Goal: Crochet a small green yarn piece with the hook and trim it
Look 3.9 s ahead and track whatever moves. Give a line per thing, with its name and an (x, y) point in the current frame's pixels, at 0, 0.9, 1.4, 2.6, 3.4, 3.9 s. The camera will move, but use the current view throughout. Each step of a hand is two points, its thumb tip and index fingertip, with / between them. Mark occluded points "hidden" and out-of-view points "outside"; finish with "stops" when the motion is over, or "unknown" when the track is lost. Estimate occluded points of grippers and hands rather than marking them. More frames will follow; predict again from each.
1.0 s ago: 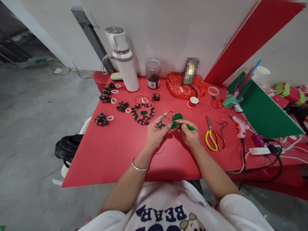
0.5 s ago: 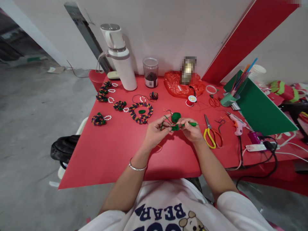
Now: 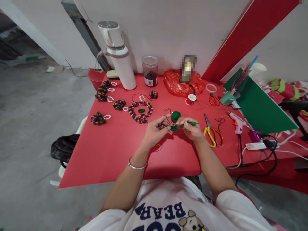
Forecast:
green-handled crochet hook: (189, 124) (191, 126) (191, 126) (189, 127) (180, 134) (181, 131)
small green crocheted piece: (174, 128) (173, 129) (173, 129) (172, 127) (168, 122) (169, 123)
left hand: (172, 128)/(172, 115) (169, 129)/(173, 118) (169, 129)/(172, 118) (168, 126)/(169, 115) (168, 123)/(163, 113) (169, 125)/(171, 115)
right hand: (185, 123)/(181, 125) (181, 126)/(178, 128) (181, 126)/(179, 128) (179, 126)/(177, 128) (171, 129)/(168, 127) (172, 129)/(169, 127)

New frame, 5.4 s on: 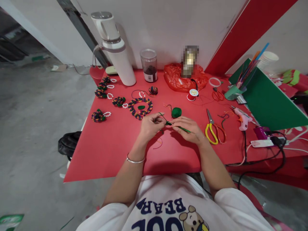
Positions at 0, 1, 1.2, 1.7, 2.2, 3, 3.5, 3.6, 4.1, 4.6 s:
green-handled crochet hook: (183, 129) (182, 128) (180, 129) (184, 129) (185, 129) (188, 128) stops
left hand: (166, 123)/(166, 116) (171, 122)/(168, 113) (173, 121)/(169, 111) (170, 123)/(170, 113) (169, 125)/(171, 116) (169, 126)/(170, 114) (169, 127)/(170, 113) (169, 127)/(170, 113) (169, 127)/(170, 114) (171, 124)/(170, 115)
right hand: (174, 129)/(170, 128) (174, 125)/(170, 123) (172, 125)/(169, 122) (174, 129)/(170, 124) (175, 131)/(171, 126) (177, 130)/(173, 126) stops

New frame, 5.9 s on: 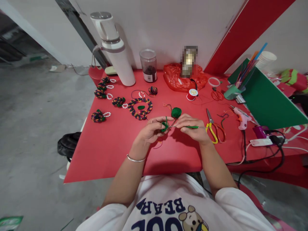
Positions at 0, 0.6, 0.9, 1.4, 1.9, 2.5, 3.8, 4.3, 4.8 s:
green-handled crochet hook: (190, 127) (189, 127) (191, 124) (186, 124) (186, 124) (183, 127) (187, 121) stops
small green crocheted piece: (165, 127) (164, 127) (165, 126) (172, 124) stops
left hand: (166, 128)/(173, 121) (164, 128)/(173, 119) (167, 127)/(172, 119) (174, 123)/(172, 113) (172, 122)/(169, 112) (171, 119)/(168, 112) (171, 122)/(168, 111) (171, 122)/(168, 111) (174, 123)/(169, 109)
right hand: (180, 130)/(176, 128) (178, 130)/(175, 128) (182, 126)/(177, 125) (177, 124)/(173, 122) (176, 123)/(172, 122) (174, 125)/(171, 122) (180, 118)/(176, 118) stops

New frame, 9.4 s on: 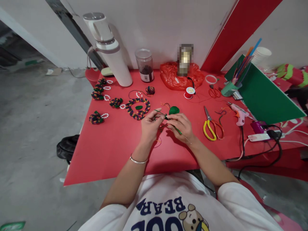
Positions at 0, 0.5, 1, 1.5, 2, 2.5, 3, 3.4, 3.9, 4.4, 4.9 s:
green-handled crochet hook: (177, 130) (180, 127) (178, 128) (180, 129) (186, 122) (181, 124) (178, 128) (178, 128) (179, 127) (179, 128) (184, 126)
left hand: (165, 117)/(162, 110) (165, 119)/(163, 114) (165, 117)/(161, 109) (163, 120)/(162, 114) (168, 121)/(168, 115) (169, 119)/(165, 111) (168, 117)/(165, 111) (168, 118)/(165, 111) (170, 118)/(165, 109) (169, 118)/(166, 109) (166, 120)/(165, 112)
right hand: (168, 126)/(165, 124) (170, 128)/(166, 125) (169, 125)/(165, 123) (170, 129)/(166, 126) (177, 122)/(172, 122) (171, 122)/(168, 122) (169, 125)/(165, 121) (169, 125)/(165, 121) (170, 124)/(166, 121) (170, 125)/(166, 121) (173, 127)/(169, 123)

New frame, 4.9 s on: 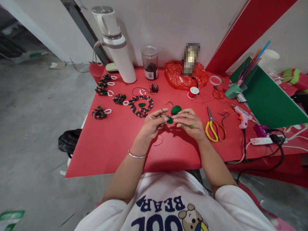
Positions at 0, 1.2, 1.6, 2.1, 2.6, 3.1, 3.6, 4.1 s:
green-handled crochet hook: (187, 126) (194, 121) (189, 122) stops
small green crocheted piece: (170, 120) (167, 127) (172, 123) (173, 119) stops
left hand: (170, 119)/(168, 110) (168, 127)/(173, 119) (174, 123)/(173, 115) (174, 119)/(172, 113) (172, 119)/(171, 114) stops
right hand: (176, 126)/(172, 122) (185, 123)/(180, 123) (181, 123)/(176, 121) (179, 120)/(175, 117) (184, 119)/(179, 119) (183, 119)/(178, 120) stops

